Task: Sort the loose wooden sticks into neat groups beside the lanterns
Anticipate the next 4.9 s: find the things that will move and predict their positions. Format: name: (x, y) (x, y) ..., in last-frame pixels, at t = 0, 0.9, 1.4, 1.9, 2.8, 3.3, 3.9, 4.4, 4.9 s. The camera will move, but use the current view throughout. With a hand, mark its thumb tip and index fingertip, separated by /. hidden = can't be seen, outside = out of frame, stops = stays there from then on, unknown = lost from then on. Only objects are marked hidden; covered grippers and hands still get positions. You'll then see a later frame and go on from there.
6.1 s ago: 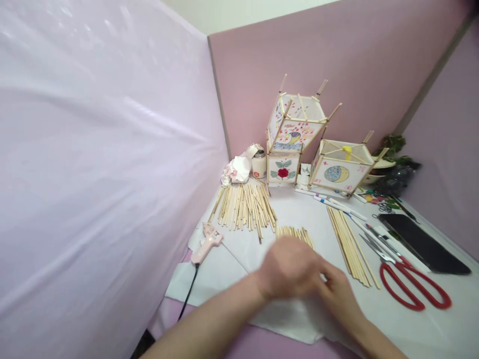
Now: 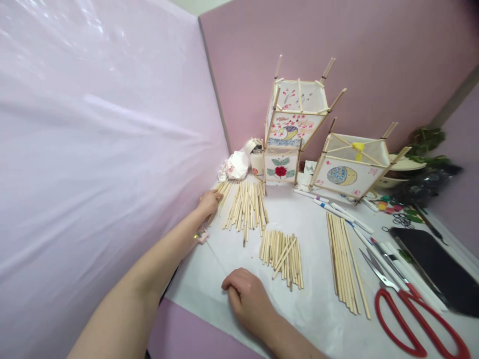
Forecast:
left hand: (218, 198)/(223, 196) (218, 202)/(226, 199) (221, 205)/(225, 206) (220, 209)/(223, 210) (227, 209)/(235, 204) unknown

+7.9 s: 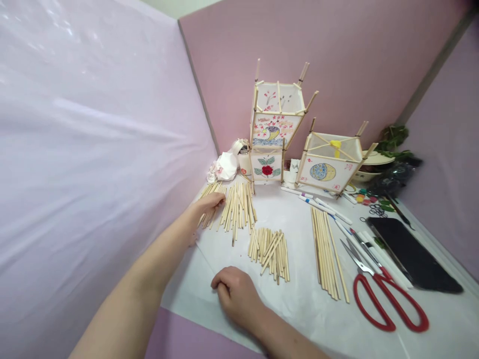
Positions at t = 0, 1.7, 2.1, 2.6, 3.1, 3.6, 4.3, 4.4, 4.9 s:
bunch of long wooden sticks: (235, 207) (235, 207) (235, 207) (235, 207) (235, 207) (235, 207) (235, 207) (237, 213) (227, 213)

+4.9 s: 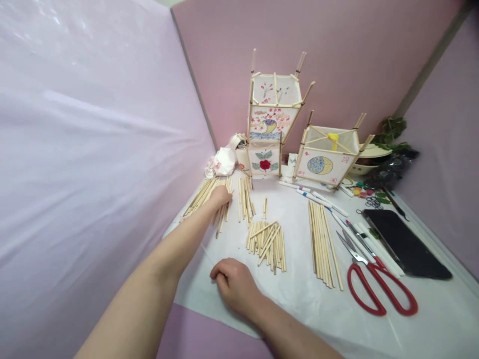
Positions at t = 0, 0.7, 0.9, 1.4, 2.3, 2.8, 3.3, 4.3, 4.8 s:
bunch of long wooden sticks: (224, 206) (218, 206) (221, 205) (221, 205) (221, 205) (221, 205) (221, 205) (222, 197) (220, 196)
left hand: (230, 197)/(227, 197) (220, 193)/(220, 193) (222, 202)/(223, 195) (215, 203)/(211, 191) (216, 198)/(218, 196) (213, 193)/(214, 195) (222, 188)/(221, 192) (234, 205)/(239, 197) (236, 214)/(239, 202)

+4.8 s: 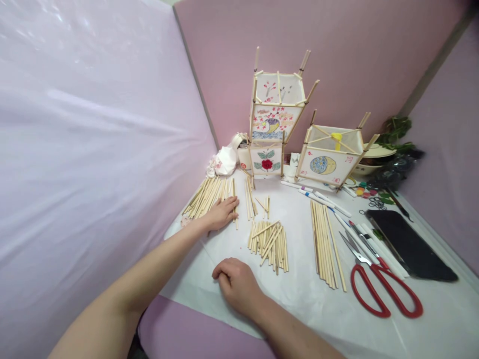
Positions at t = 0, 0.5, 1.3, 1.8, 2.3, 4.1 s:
small bunch of wooden sticks: (250, 197) (250, 197) (229, 198) stops
left hand: (238, 214)/(240, 201) (229, 213)/(235, 202) (235, 190)/(232, 196) unknown

